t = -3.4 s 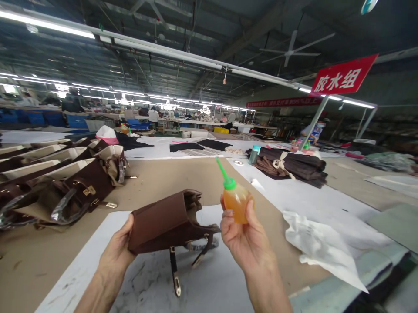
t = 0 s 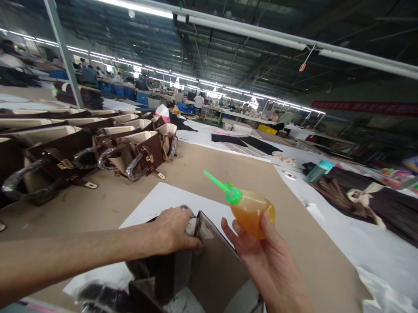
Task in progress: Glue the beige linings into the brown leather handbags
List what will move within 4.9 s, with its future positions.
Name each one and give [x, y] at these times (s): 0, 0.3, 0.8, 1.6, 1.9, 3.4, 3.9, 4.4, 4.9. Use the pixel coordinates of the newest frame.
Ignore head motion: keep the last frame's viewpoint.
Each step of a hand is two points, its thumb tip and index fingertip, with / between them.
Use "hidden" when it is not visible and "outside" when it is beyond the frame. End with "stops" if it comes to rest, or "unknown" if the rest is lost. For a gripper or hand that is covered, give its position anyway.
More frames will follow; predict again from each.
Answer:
brown leather handbag with beige lining: [189, 274] [188, 285] [189, 301] [159, 267] [153, 261] [151, 268] [154, 267] [153, 267] [155, 264]
amber glue squeeze bottle with green nozzle: [251, 213] [252, 216] [284, 242] [284, 271] [271, 260] [258, 264] [249, 294] outside outside
left hand: [200, 246]/[189, 228] [190, 242]/[190, 246] [202, 227]/[201, 225] [195, 228]/[198, 223] [194, 223]/[200, 214] [192, 224]/[197, 214] [191, 223]/[198, 217] [191, 224]/[197, 221] [189, 222]/[194, 220]
right hand: [266, 210]/[253, 203] [265, 215]/[254, 205] [300, 244]/[282, 224] [284, 280]/[294, 252] [269, 268]/[284, 245] [256, 276]/[267, 249] [247, 305]/[255, 273] outside/[240, 300] outside/[242, 289]

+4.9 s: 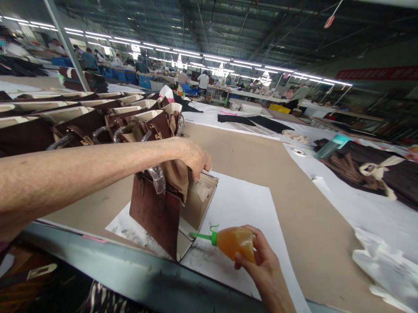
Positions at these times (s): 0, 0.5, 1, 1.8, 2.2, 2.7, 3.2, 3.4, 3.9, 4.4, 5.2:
brown leather handbag with beige lining: [171, 207] [181, 215] [182, 211] [175, 223] [171, 229] [173, 227] [173, 230] [173, 230] [175, 228] [174, 228] [176, 203]
amber glue squeeze bottle with green nozzle: [235, 243] [250, 223] [240, 205] [240, 218] [238, 228] [235, 247] [232, 268] [235, 271] [239, 267] [233, 281] [385, 225]
left hand: [197, 179]/[202, 178] [198, 191]/[201, 183] [194, 187]/[197, 185] [186, 202]/[191, 199] [180, 211]/[190, 203] [181, 211]/[189, 204] [180, 211]/[188, 206] [181, 211]/[188, 205] [181, 211]/[188, 204] [183, 210]/[189, 203] [187, 180]/[193, 177]
right hand: [237, 249]/[243, 230] [252, 227]/[258, 215] [240, 207]/[245, 194] [240, 221]/[243, 210] [240, 229]/[241, 219] [237, 252]/[238, 233] [234, 275]/[235, 251] [237, 276]/[237, 253] [240, 268]/[239, 255] [236, 282]/[236, 263] [392, 224]/[385, 215]

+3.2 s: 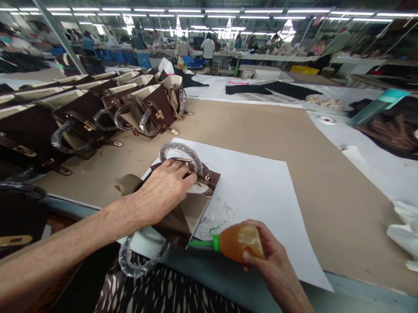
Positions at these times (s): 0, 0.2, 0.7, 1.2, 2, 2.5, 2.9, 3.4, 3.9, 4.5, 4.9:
brown leather handbag with beige lining: [176, 207] [177, 207] [179, 205] [177, 205] [178, 181] [183, 155] [186, 170] [182, 187] [187, 185] [193, 184] [192, 180]
amber glue squeeze bottle with green nozzle: [240, 243] [244, 245] [248, 241] [242, 255] outside outside [364, 215] [355, 210] [315, 145] [252, 124] [246, 127]
left hand: [183, 189]/[191, 183] [184, 188]/[191, 182] [184, 188]/[191, 182] [186, 187]/[192, 180] [188, 156]/[194, 153] [199, 186]/[208, 191] [190, 234]/[191, 248] [213, 161]/[209, 163] unknown
right hand: [242, 250]/[245, 226] [246, 251]/[247, 228] [249, 243]/[249, 230] [244, 257]/[245, 238] outside outside/[407, 217] [390, 225]/[361, 203] [376, 212]/[346, 191] [346, 133]/[292, 131] [269, 116]/[253, 115] [268, 110]/[248, 115]

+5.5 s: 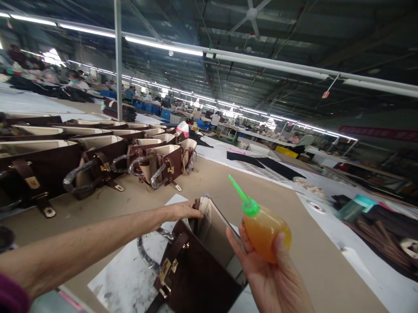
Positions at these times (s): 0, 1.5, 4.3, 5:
amber glue squeeze bottle with green nozzle: [266, 233] [295, 312] outside outside
right hand: [282, 228]/[269, 217] outside/[308, 293] outside outside

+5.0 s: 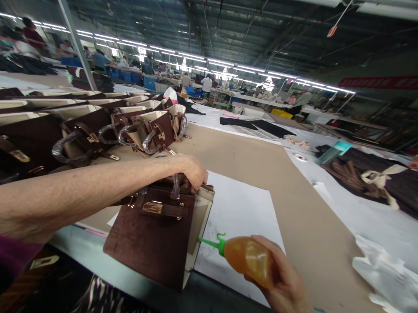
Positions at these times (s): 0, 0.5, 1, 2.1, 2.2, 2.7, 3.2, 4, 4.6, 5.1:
brown leather handbag with beige lining: hidden [173, 200] [170, 186] [162, 208] [162, 209] [160, 211] [159, 213] [159, 211] stops
amber glue squeeze bottle with green nozzle: [248, 259] [252, 239] [233, 212] [228, 221] [226, 223] [227, 229] [224, 239] [220, 257] [218, 260] [220, 241]
right hand: [246, 270]/[251, 242] [256, 241]/[255, 227] [234, 214]/[239, 204] [228, 220]/[231, 213] [227, 221]/[230, 214] [228, 227]/[229, 221] [226, 237]/[226, 229] [222, 257]/[222, 241] [220, 259]/[218, 245] [218, 244]/[228, 230]

